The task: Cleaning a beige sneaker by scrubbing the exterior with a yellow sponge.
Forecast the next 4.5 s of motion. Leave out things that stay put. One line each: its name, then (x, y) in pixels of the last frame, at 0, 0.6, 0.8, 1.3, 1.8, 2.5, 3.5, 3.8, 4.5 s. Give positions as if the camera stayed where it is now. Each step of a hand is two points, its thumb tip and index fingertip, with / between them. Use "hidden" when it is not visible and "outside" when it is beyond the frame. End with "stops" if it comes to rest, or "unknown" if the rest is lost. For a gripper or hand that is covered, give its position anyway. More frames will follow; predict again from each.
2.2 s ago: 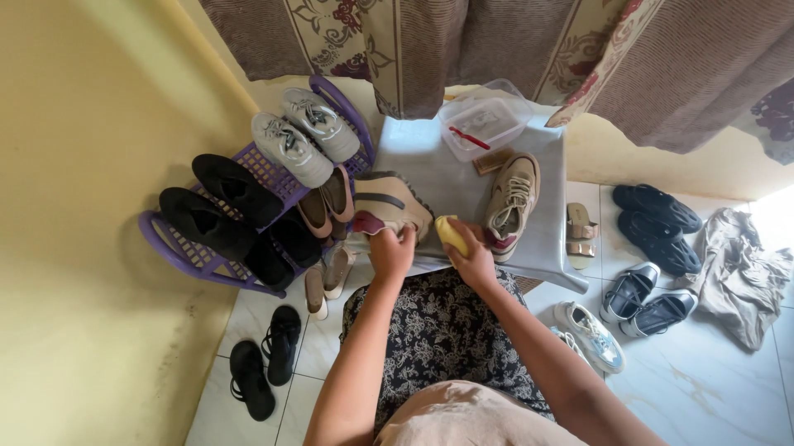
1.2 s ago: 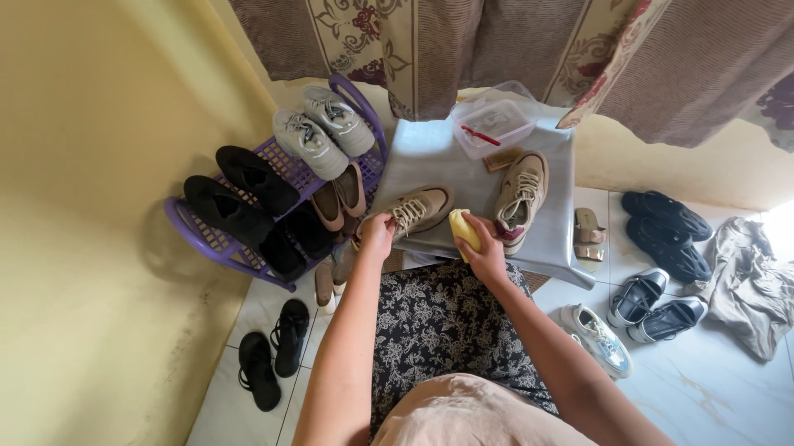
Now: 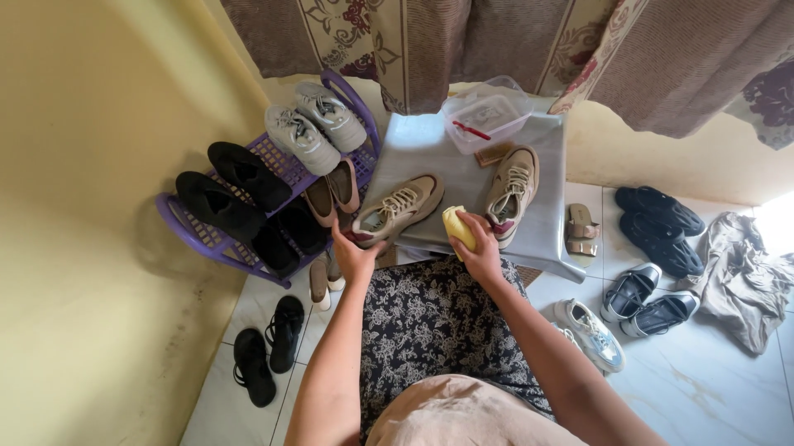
beige sneaker: (397, 209) (407, 205) (405, 207) (402, 208) (401, 206) (404, 206) (413, 211) stops
yellow sponge: (458, 228) (451, 225) (451, 214) (431, 200) (448, 193) (447, 195) (460, 228) stops
left hand: (384, 243)/(335, 219) (406, 232)/(377, 219) (401, 230)/(375, 220) (395, 226)/(373, 220) (396, 224)/(373, 217) (396, 223)/(374, 217) (409, 232)/(384, 215) (410, 236)/(383, 216) (410, 229)/(385, 220)
right hand: (448, 240)/(457, 212) (443, 238)/(449, 211) (442, 223)/(450, 199) (426, 214)/(433, 188) (441, 205)/(449, 180) (440, 207)/(449, 183) (466, 221)/(467, 209) stops

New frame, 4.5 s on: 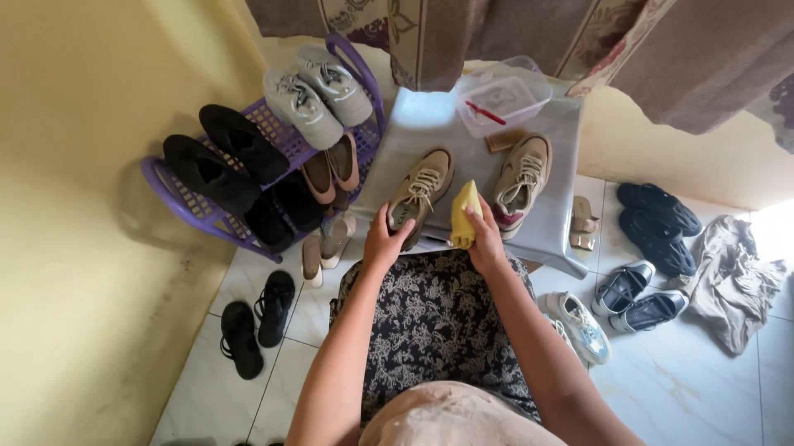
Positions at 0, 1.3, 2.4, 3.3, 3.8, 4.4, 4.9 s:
beige sneaker: (419, 195) (417, 176) (414, 164) stops
yellow sponge: (464, 214) (463, 152) (464, 153) (463, 158) (462, 155) (415, 209) (410, 190)
left hand: (412, 215)/(386, 203) (415, 197)/(409, 186) (400, 170)/(391, 165) (390, 163)/(386, 171) (381, 162)/(379, 167) (382, 168)/(377, 170) (385, 169)/(376, 171)
right hand: (470, 206)/(477, 193) (461, 145)/(485, 133) (475, 143)/(481, 137) (464, 145)/(473, 141) (465, 142)/(473, 138) (405, 211)/(406, 197) (407, 204)/(405, 179)

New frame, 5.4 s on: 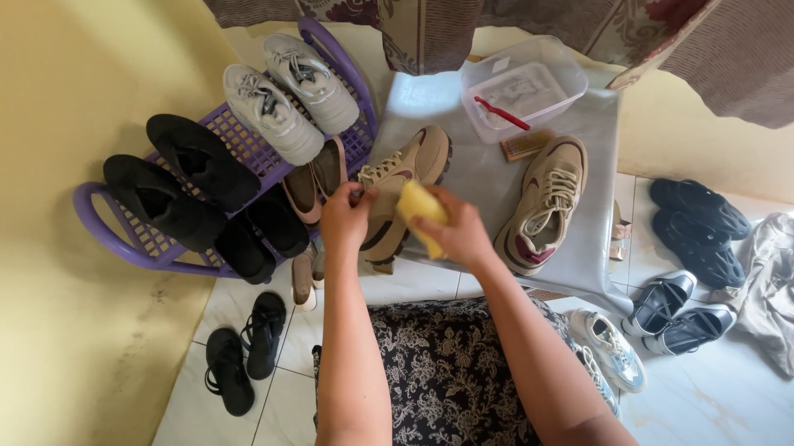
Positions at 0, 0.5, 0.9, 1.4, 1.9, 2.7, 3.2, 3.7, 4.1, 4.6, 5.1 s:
beige sneaker: (402, 183) (407, 186) (411, 197) (419, 187) stops
yellow sponge: (422, 216) (418, 226) (437, 200) (444, 195) (461, 183) (450, 186) (443, 192) (450, 183) stops
left hand: (374, 190)/(364, 192) (380, 193)/(371, 199) (383, 197)/(380, 208) (402, 207)/(399, 194) (418, 212)/(408, 207) (416, 211)/(408, 208) (418, 210)/(409, 209) stops
right hand: (410, 225)/(416, 193) (409, 232)/(412, 203) (425, 213)/(437, 186) (432, 213)/(445, 186) (448, 187)/(467, 161) (444, 194)/(457, 167) (435, 199)/(447, 171) (438, 191)/(455, 162) stops

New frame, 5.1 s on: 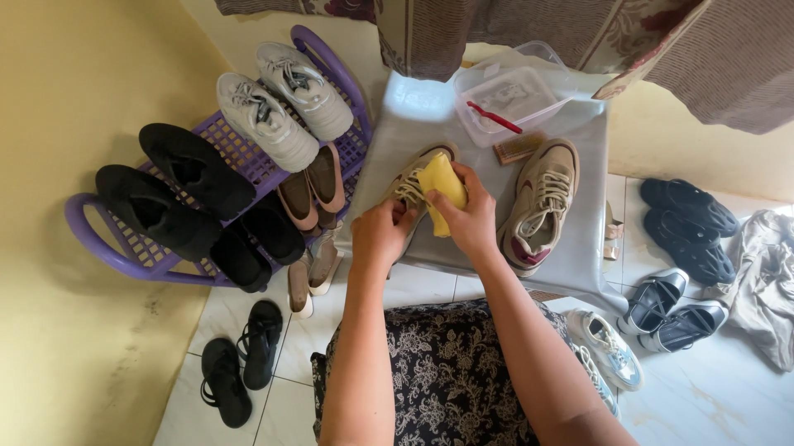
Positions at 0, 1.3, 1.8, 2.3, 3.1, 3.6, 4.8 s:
beige sneaker: (412, 193) (405, 192) (406, 188) (407, 184) (398, 176) (394, 174) (405, 176)
yellow sponge: (442, 190) (445, 188) (459, 182) (430, 221) (448, 190) (452, 189) (491, 182)
left hand: (417, 212)/(404, 216) (402, 208)/(397, 209) (384, 196)/(381, 205) (382, 196)/(380, 202) (385, 187)/(380, 189) (386, 188)/(380, 190) (406, 201)/(400, 190)
right hand: (432, 195)/(450, 167) (435, 194)/(454, 165) (447, 183)/(468, 160) (419, 228)/(425, 197) (433, 193)/(453, 164) (439, 192)/(461, 163) (484, 177)/(512, 153)

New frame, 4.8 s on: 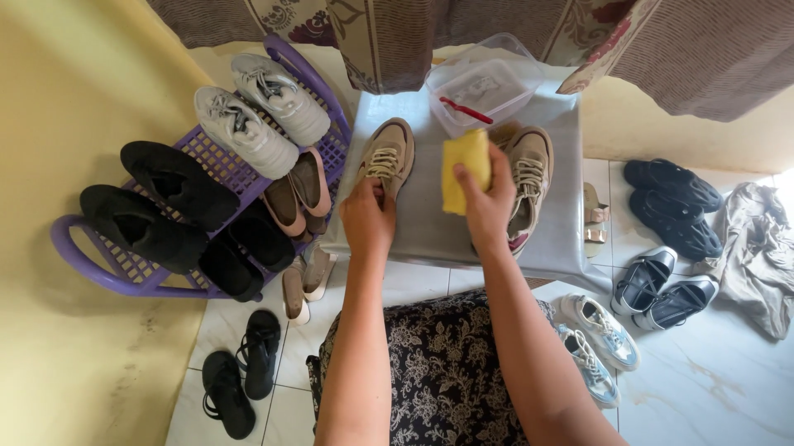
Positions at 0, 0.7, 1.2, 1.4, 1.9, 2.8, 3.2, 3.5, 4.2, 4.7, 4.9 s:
beige sneaker: (525, 187) (524, 189) (479, 211) (476, 208) (472, 210) (423, 203) stops
yellow sponge: (465, 170) (485, 188) (408, 212) (409, 207) (507, 175) (446, 193) (448, 199) (444, 218) (460, 192) (444, 198) (434, 219)
left hand: (389, 197)/(383, 187) (412, 214)/(404, 203) (378, 223)/(369, 206) (380, 211)/(378, 199) (464, 244)/(451, 232) (414, 210)/(400, 221) (406, 204)/(400, 222) (405, 202)/(400, 222) (406, 204)/(401, 222) (404, 201)/(401, 221) (400, 198)/(401, 218)
right hand: (457, 166)/(483, 141) (486, 174)/(497, 162) (401, 206)/(412, 182) (412, 196)/(422, 176) (524, 164)/(528, 154) (440, 203)/(457, 174) (440, 208)/(450, 174) (435, 219)/(441, 189) (450, 195)/(469, 166) (435, 204)/(448, 175) (425, 223)/(427, 192)

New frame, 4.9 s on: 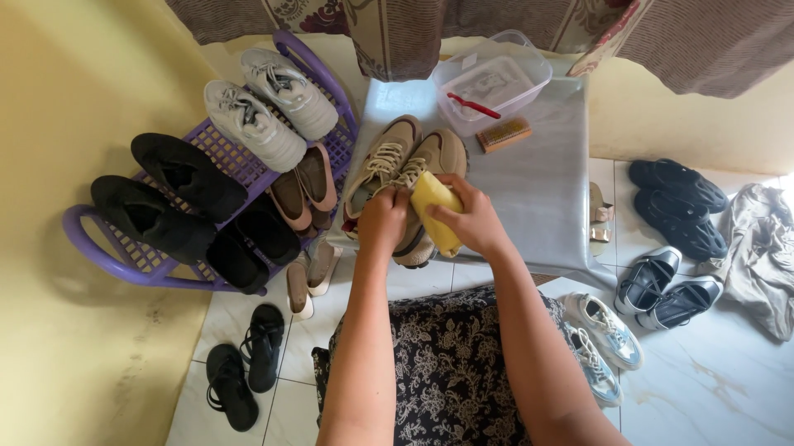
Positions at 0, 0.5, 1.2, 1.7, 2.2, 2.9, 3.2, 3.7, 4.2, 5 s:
yellow sponge: (437, 209) (433, 205) (438, 198) (447, 184) (444, 195) (453, 188) (449, 193) (448, 189) (445, 184) (469, 172)
left hand: (403, 189)/(404, 209) (401, 190)/(403, 208) (403, 186)/(404, 209) (405, 184)/(406, 208) (406, 186)/(406, 206) (405, 185)/(408, 207) (405, 185)/(408, 206) (407, 185)/(408, 207) (411, 187)/(412, 206) (439, 206)/(438, 217)
right hand: (428, 212)/(430, 182) (424, 210)/(428, 177) (431, 195)/(439, 170) (438, 183)/(454, 159) (438, 189)/(446, 169) (449, 182)/(455, 164) (440, 188)/(451, 167) (439, 185)/(454, 162) (436, 184)/(451, 157) (463, 170)/(480, 144)

